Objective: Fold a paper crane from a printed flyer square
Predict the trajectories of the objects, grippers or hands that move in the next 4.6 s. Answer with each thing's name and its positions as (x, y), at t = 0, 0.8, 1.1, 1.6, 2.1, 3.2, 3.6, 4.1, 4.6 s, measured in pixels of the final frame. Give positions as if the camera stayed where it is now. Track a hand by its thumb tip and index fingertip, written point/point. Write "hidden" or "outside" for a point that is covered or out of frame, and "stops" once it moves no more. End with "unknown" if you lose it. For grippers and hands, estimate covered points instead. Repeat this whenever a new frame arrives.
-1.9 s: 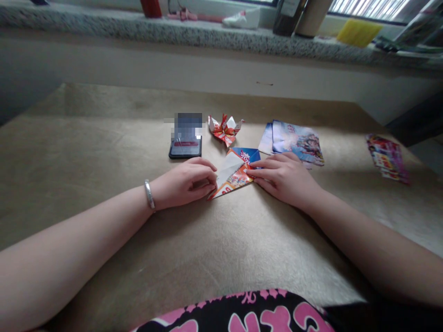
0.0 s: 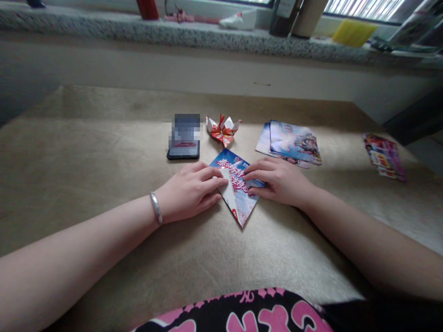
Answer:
blue printed flyer square with red lettering and orange-white back: (237, 184) (238, 186) (238, 185) (238, 185) (237, 183) (233, 170) (232, 167) stops
left hand: (222, 196)/(228, 185) (219, 195)/(227, 169) (222, 197)/(229, 176) (220, 197)/(228, 187) (216, 191)/(215, 190) (207, 181)/(201, 183) (210, 174)/(212, 159) (204, 175)/(210, 170) (206, 176)/(212, 155)
right hand: (248, 192)/(243, 183) (244, 200)/(232, 175) (245, 197)/(234, 175) (245, 197)/(234, 175) (251, 189)/(240, 182) (259, 180)/(258, 182) (250, 175)/(252, 169) (262, 176)/(249, 163) (260, 174)/(253, 165)

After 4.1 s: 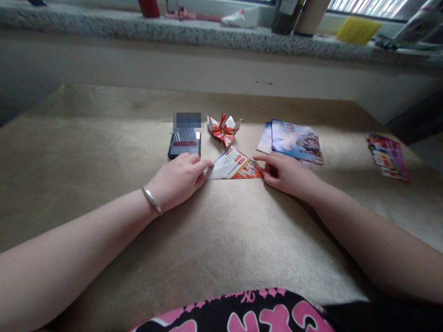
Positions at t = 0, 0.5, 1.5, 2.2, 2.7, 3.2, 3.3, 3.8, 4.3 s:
blue printed flyer square with red lettering and orange-white back: (234, 167) (234, 165) (229, 174) (227, 173) (228, 170) (227, 168) (227, 168) (230, 170) (232, 172)
left hand: (205, 173)/(211, 168) (207, 174)/(213, 153) (217, 196)/(222, 197) (221, 203)/(225, 191) (217, 192)/(218, 195) (219, 184)/(214, 189) (221, 187)/(218, 190) (223, 188)/(214, 198) (222, 185)/(214, 189)
right hand: (264, 175)/(251, 161) (262, 172)/(255, 164) (261, 184)/(255, 187) (252, 190)/(249, 191) (252, 192)/(249, 194) (252, 191)/(249, 193) (252, 191)/(249, 193) (255, 195)/(253, 198) (260, 191)/(251, 186)

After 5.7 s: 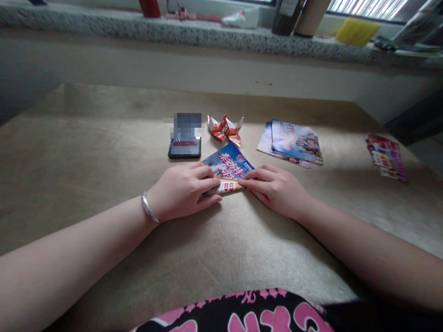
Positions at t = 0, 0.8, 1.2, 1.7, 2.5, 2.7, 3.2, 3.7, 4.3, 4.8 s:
left hand: (219, 196)/(219, 185) (218, 193)/(219, 183) (218, 193)/(219, 183) (218, 192)/(218, 185) (223, 194)/(229, 182) (220, 191)/(229, 181) (222, 194)/(233, 182) (223, 196)/(231, 182) (225, 205)/(235, 184) (224, 207)/(235, 186)
right hand: (249, 188)/(238, 184) (247, 185)/(236, 181) (247, 185)/(236, 180) (247, 186)/(238, 182) (249, 186)/(243, 184) (250, 187)/(244, 184) (256, 183)/(248, 185) (249, 188)/(236, 186) stops

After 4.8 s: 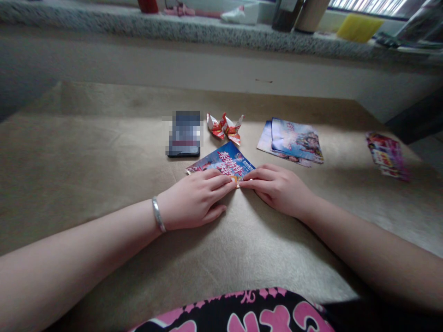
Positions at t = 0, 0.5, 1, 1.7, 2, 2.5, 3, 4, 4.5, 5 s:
right hand: (253, 187)/(240, 188) (251, 191)/(238, 190) (259, 188)/(245, 189) (271, 181)/(256, 185) (276, 180)/(262, 185) (276, 178)/(266, 184) (265, 181)/(267, 183) (268, 178)/(271, 177) (257, 189)/(247, 191) (252, 190)/(238, 191)

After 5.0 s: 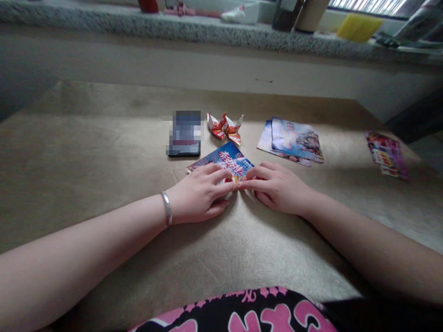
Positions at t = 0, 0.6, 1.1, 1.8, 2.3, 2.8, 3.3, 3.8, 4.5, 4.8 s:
left hand: (228, 202)/(243, 189) (229, 198)/(237, 191) (222, 197)/(232, 195) (218, 200)/(221, 200) (216, 198)/(219, 202) (213, 198)/(213, 204) (213, 199)/(215, 203) (218, 198)/(225, 201) (210, 197)/(212, 206) (210, 198)/(209, 206)
right hand: (253, 189)/(239, 189) (257, 188)/(240, 189) (259, 189)/(242, 190) (260, 190)/(245, 190) (261, 190)/(246, 191) (263, 190)/(247, 191) (263, 191)/(247, 192) (262, 189)/(247, 192) (282, 177)/(272, 188) (284, 176)/(276, 188)

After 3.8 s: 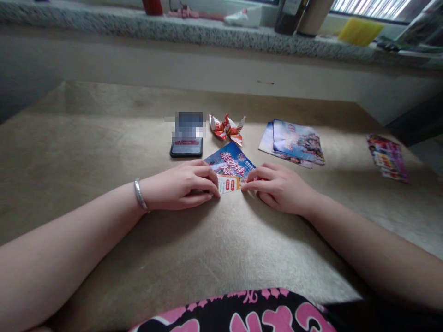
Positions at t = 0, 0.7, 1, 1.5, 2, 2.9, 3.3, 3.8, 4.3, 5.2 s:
blue printed flyer square with red lettering and orange-white back: (230, 169) (230, 171) (230, 171) (228, 165) (235, 173) (240, 182) (236, 176) (233, 175) (232, 175) (244, 174)
left hand: (212, 197)/(220, 199) (205, 195)/(206, 205) (204, 196)/(204, 204) (214, 194)/(233, 187) (217, 199)/(233, 197) (217, 187)/(224, 187) (218, 187)/(218, 167) (222, 199)/(230, 176) (220, 195)/(220, 176) (222, 192)/(228, 183)
right hand: (257, 189)/(243, 191) (277, 177)/(268, 188) (280, 176)/(271, 188) (261, 182)/(248, 183) (259, 182)/(247, 181) (262, 171)/(256, 172) (261, 173)/(251, 171) (258, 183)/(246, 171) (261, 182)/(252, 180) (261, 196)/(246, 192)

